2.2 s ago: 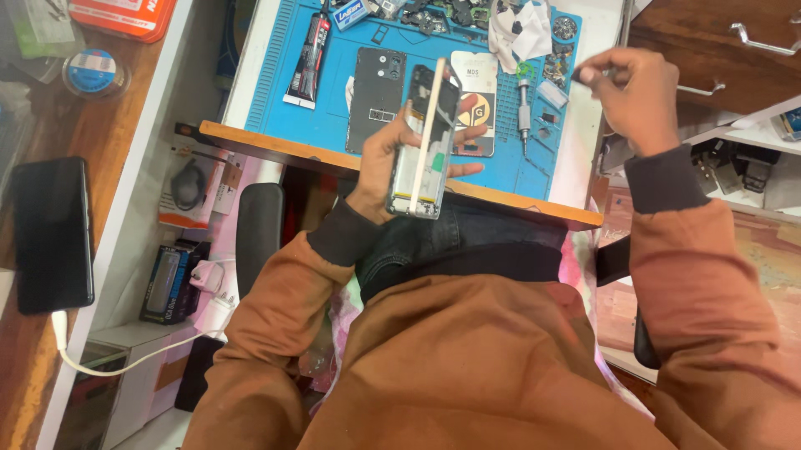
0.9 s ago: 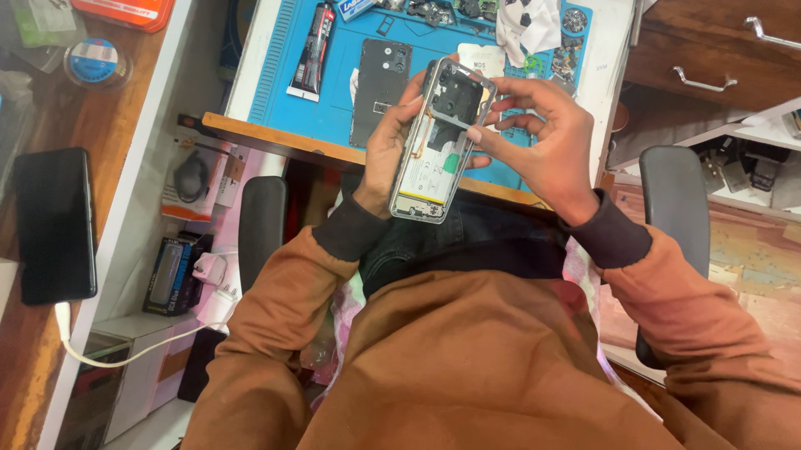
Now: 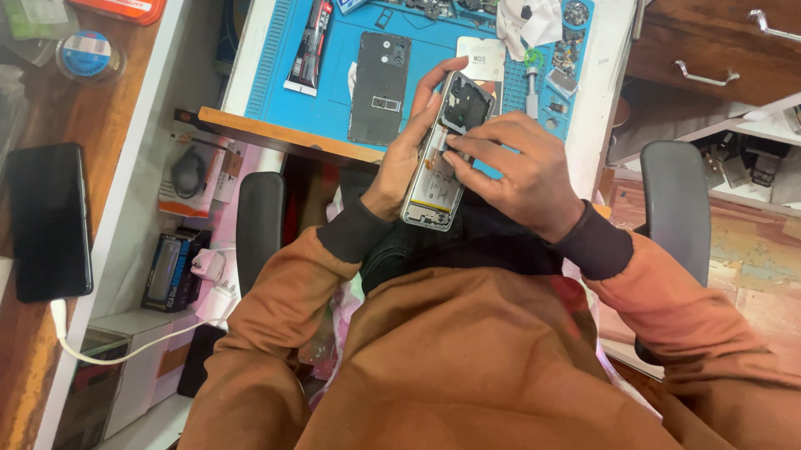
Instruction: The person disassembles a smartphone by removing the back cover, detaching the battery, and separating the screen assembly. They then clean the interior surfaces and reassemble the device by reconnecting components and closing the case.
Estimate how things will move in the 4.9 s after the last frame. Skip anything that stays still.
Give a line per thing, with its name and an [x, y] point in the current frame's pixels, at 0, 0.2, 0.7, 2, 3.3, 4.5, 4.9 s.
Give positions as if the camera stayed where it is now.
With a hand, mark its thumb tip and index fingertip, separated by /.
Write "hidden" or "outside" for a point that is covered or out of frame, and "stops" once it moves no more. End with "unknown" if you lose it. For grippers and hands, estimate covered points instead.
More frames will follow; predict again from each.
black motherboard cover plate: [467, 104] [469, 109] [469, 111] [475, 116] [477, 115] [485, 124] [475, 116]
left hand: [434, 93]/[461, 66] [434, 99]/[463, 67] [444, 107]/[467, 77] [455, 161]/[480, 79] [451, 152]/[475, 70] [423, 94]/[445, 76] [427, 95]/[452, 71]
right hand: [451, 157]/[454, 141] [448, 162]/[454, 149] [453, 159]/[461, 150] [469, 151]/[477, 140] [463, 169]/[474, 132] [485, 127]/[488, 114] [480, 134]/[487, 115]

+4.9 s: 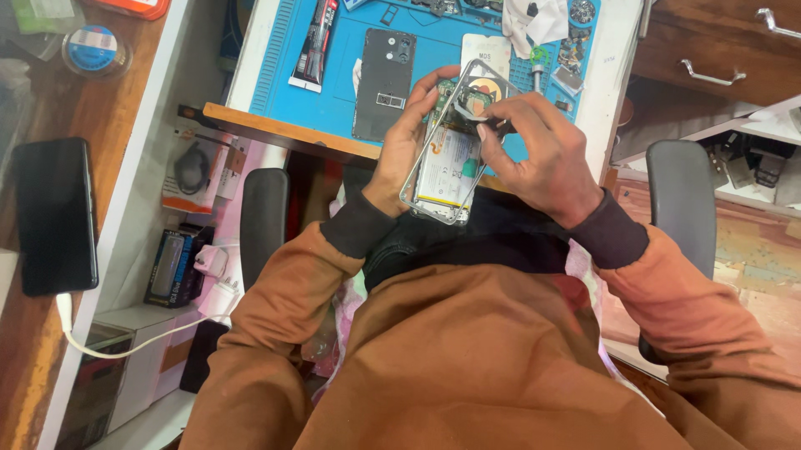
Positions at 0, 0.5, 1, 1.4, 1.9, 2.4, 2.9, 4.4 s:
opened smartphone body with white battery: [452, 153] [449, 153] [458, 154] [461, 154] [466, 149] [465, 150] [463, 144] [285, 83]
silver phone housing frame: [456, 141] [449, 155] [458, 154] [469, 157] [473, 148] [473, 150] [480, 133] [384, 3]
black motherboard cover plate: [481, 112] [472, 129] [474, 124] [486, 117] [487, 108] [486, 110] [491, 102] hidden
left hand: [433, 91]/[458, 67] [437, 110]/[464, 68] [445, 100]/[462, 69] [441, 101]/[435, 88] [449, 111]/[445, 96] [444, 114]/[443, 104] [449, 108]/[459, 81] [235, 56]/[265, 40]
right hand: [486, 131]/[493, 112] [457, 162]/[477, 128] [473, 131]/[478, 109] [475, 133]/[505, 71] [486, 121]/[493, 93] [480, 125]/[489, 94] [496, 110]/[514, 73] outside

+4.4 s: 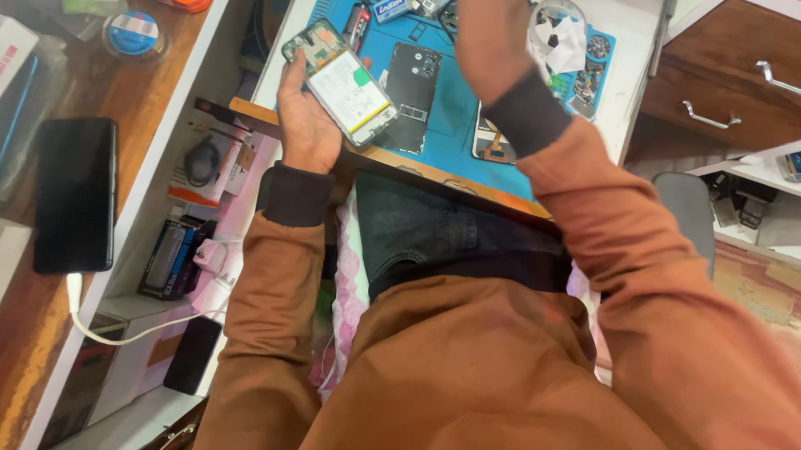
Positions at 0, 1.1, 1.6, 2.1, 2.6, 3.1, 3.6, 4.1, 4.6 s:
silver phone housing frame: [447, 19] [434, 102] [440, 90] [427, 82] [423, 79] [416, 92] [417, 95] stops
black motherboard cover plate: hidden [422, 71] [429, 60] [430, 52] [436, 52] [429, 63] [429, 66] [431, 65] [431, 72]
left hand: [297, 51]/[325, 38] [305, 57]/[324, 46] [300, 55]/[324, 45] [294, 54]/[318, 45] [292, 56]/[316, 44] [280, 52]/[306, 38] [283, 54]/[310, 40] stops
right hand: [477, 19]/[466, 1] [445, 99]/[461, 61] [459, 91]/[466, 66] [446, 93]/[461, 73] [435, 100]/[459, 71] [429, 108]/[450, 78] [437, 107]/[453, 80] [449, 99]/[452, 81] [448, 113]/[450, 78]

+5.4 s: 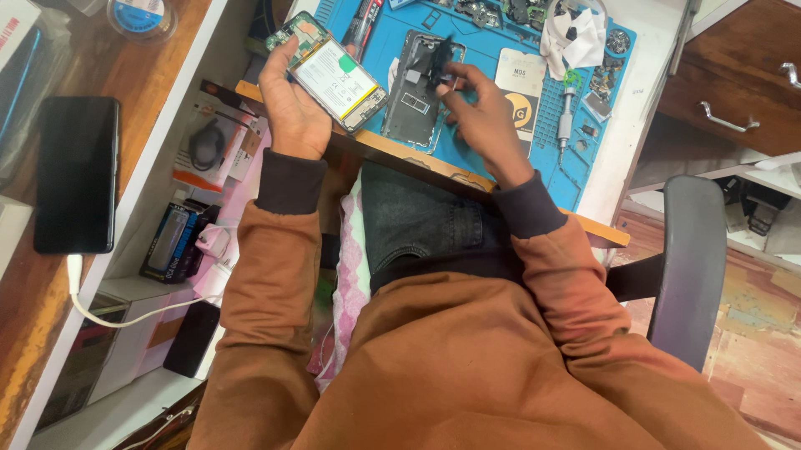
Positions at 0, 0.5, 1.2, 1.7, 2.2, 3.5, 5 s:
black motherboard cover plate: [434, 60] [416, 57] [417, 58] [416, 60] [415, 62] [408, 58] [398, 54]
right hand: [441, 93]/[445, 68] [429, 83]/[442, 65] [448, 67]/[444, 66] [446, 64]/[443, 69] [454, 67]/[447, 60] [447, 82]/[456, 59] [395, 77]/[410, 56]

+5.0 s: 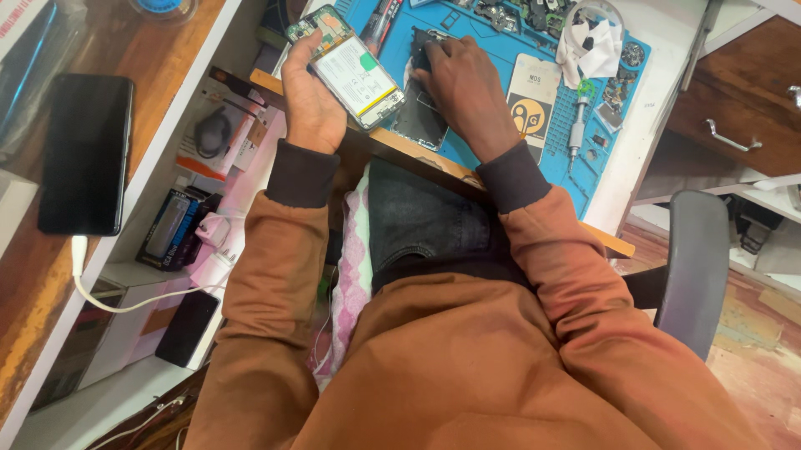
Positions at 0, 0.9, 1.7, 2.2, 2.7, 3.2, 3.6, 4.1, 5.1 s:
opened smartphone body with white battery: [344, 69] [346, 67] [348, 67] [350, 68] [350, 67] [351, 69] [353, 69] [355, 71] [558, 148]
black motherboard cover plate: [423, 53] [450, 49] [453, 53] [456, 51] [451, 60] [447, 60] [446, 62] [445, 60] [489, 60]
left hand: [312, 36]/[336, 26] [315, 35]/[336, 24] [317, 33]/[340, 24] [320, 32]/[343, 22] [320, 34]/[343, 25] [321, 32]/[351, 25] [323, 31]/[350, 25] [324, 29]/[357, 21] [569, 152]/[583, 129]
right hand: [418, 75]/[434, 55] [471, 46]/[481, 30] [456, 66]/[471, 39] [477, 35]/[480, 31] [477, 39]/[480, 22] [439, 76]/[450, 52] [447, 68]/[451, 49] [452, 65]/[444, 50] [550, 194]/[543, 202]

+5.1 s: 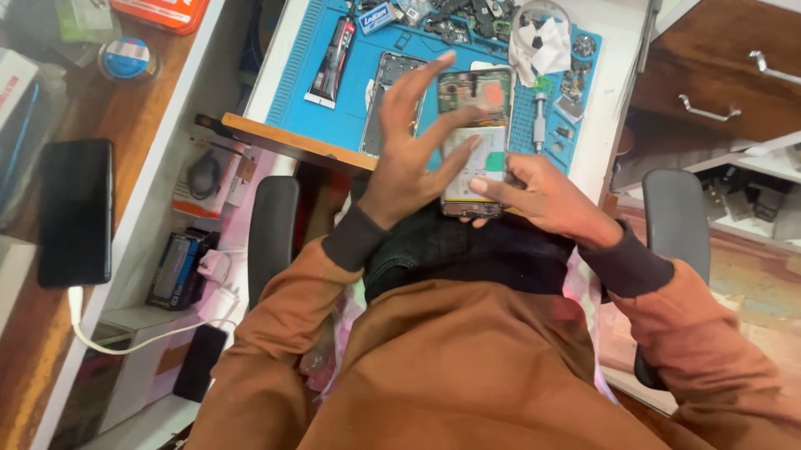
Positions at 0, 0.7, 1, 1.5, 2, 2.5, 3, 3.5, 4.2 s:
opened smartphone body with white battery: [474, 143] [477, 153] [470, 158] [460, 157] [451, 159] [452, 159] [447, 160] [444, 159] [455, 170]
left hand: [475, 145]/[477, 122] [484, 142]/[488, 130] [464, 143]/[486, 124] [412, 89]/[460, 64] [405, 110]/[474, 98] [404, 106]/[474, 95] [397, 109]/[465, 97] [387, 108]/[463, 93] [398, 119]/[470, 126]
right hand: [475, 186]/[476, 195] [475, 190]/[480, 199] [468, 194]/[489, 203] [468, 192]/[456, 184] [475, 179]/[479, 159] [475, 173]/[479, 161] [473, 170]/[476, 162] [489, 156]/[481, 155] [477, 174]/[487, 178]

